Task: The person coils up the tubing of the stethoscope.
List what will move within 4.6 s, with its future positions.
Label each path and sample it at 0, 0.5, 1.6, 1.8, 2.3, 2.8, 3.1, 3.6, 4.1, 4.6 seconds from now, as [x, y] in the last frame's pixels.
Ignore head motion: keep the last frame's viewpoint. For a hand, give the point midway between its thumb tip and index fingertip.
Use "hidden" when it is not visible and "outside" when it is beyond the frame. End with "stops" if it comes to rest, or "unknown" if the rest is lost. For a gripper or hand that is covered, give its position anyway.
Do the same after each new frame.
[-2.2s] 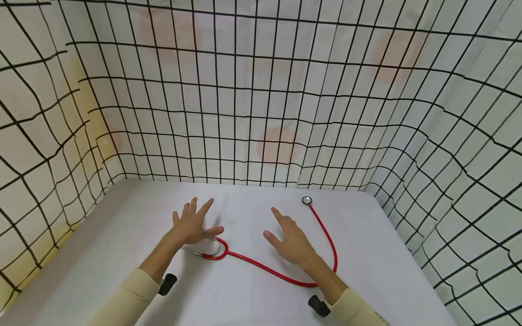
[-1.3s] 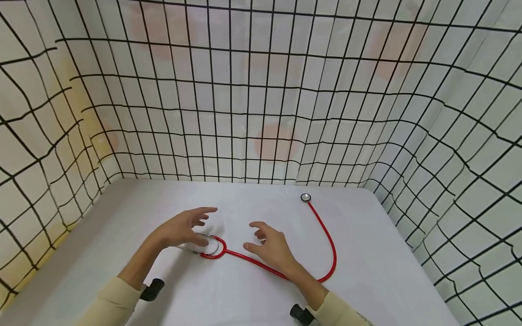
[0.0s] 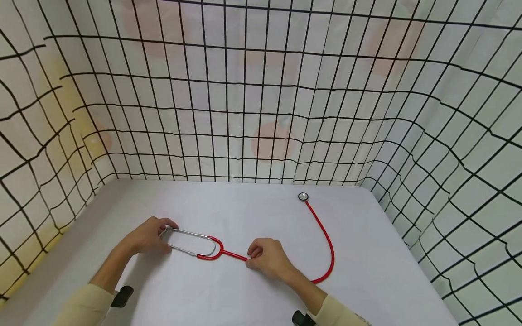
red stethoscope: [244, 259] [242, 257] [247, 247] [249, 241] [260, 225] [268, 208] [269, 200] [265, 192] [266, 189] [273, 224]
left hand: [178, 240] [179, 240] [181, 244] [184, 241] [195, 232] [210, 212] [209, 207] [200, 209] [206, 221] [224, 237]
right hand: [251, 259] [252, 261] [258, 253] [262, 246] [274, 231] [279, 224] [280, 220] [291, 215] [296, 192] [282, 196]

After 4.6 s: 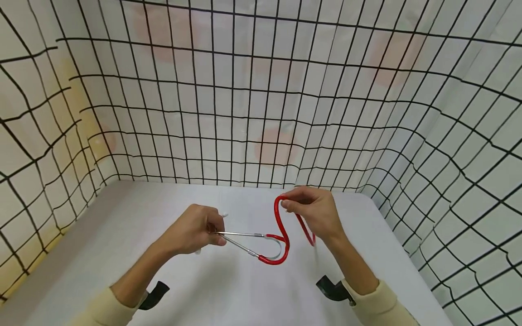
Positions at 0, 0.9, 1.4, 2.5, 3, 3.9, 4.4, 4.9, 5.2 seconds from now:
red stethoscope: [281, 228] [279, 257] [277, 250] [249, 193] [238, 197] [251, 223] [278, 243] [279, 216] [265, 201]
left hand: [228, 240] [245, 253] [249, 250] [234, 204] [224, 205] [236, 231] [255, 248] [257, 231] [250, 213]
right hand: [286, 201] [258, 235] [253, 235] [246, 229] [245, 240] [259, 225] [267, 211] [262, 209] [257, 215]

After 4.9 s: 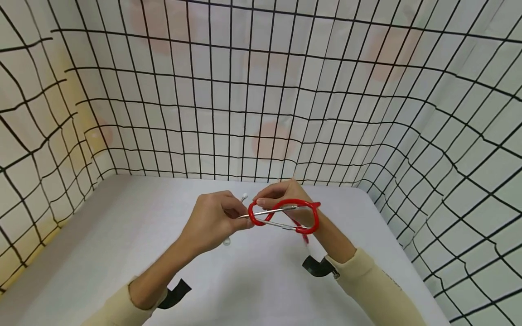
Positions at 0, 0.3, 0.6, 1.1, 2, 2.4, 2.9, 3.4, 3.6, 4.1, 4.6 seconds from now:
red stethoscope: [276, 208] [262, 193] [251, 186] [238, 183] [244, 198] [244, 217] [257, 211] [263, 213] [265, 213] [271, 217] [276, 234]
left hand: [255, 222] [247, 205] [237, 198] [224, 196] [231, 209] [239, 217] [240, 220] [247, 221] [250, 221] [251, 225] [257, 239]
right hand: [259, 201] [254, 208] [246, 216] [245, 233] [250, 216] [247, 211] [263, 203] [267, 202] [268, 204] [273, 209] [274, 215]

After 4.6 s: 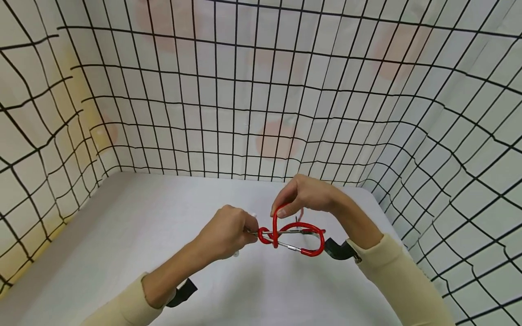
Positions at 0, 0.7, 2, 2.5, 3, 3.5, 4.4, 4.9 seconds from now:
red stethoscope: [281, 234] [274, 196] [230, 176] [253, 213] [283, 227] [286, 213] [260, 183] [238, 173]
left hand: [261, 238] [256, 210] [217, 188] [234, 221] [259, 237] [266, 228] [245, 189] [224, 185]

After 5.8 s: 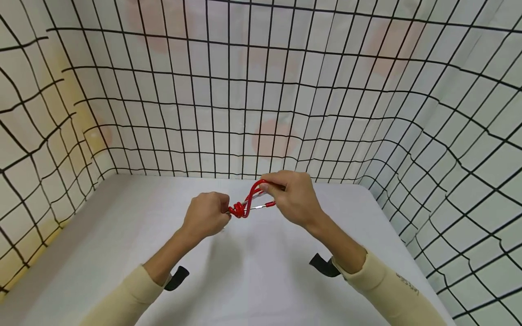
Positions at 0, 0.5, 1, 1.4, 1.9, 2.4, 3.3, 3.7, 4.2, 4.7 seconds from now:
red stethoscope: [248, 203] [269, 214] [287, 209] [290, 206] [257, 177] [247, 184] [249, 189] [250, 195] [255, 197] [255, 192]
left hand: [232, 214] [251, 227] [266, 226] [272, 221] [246, 192] [234, 195] [234, 201] [236, 206] [241, 206] [242, 203]
right hand: [263, 184] [274, 171] [273, 182] [266, 198] [262, 205] [256, 219] [268, 212] [269, 202] [267, 195] [270, 183]

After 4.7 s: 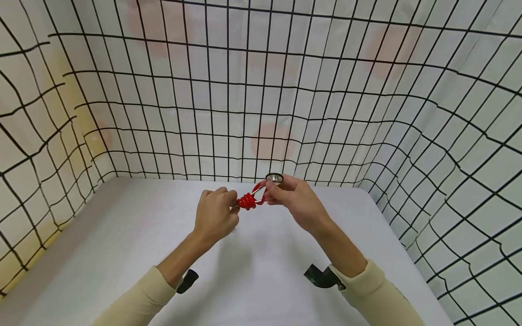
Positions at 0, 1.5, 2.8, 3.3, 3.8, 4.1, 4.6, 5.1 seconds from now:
red stethoscope: [254, 196] [258, 183] [258, 188] [257, 192] stops
left hand: [241, 206] [244, 194] [244, 196] [242, 199] stops
right hand: [268, 187] [274, 166] [280, 179] [280, 186] [280, 189] [279, 189] [282, 176] [282, 182]

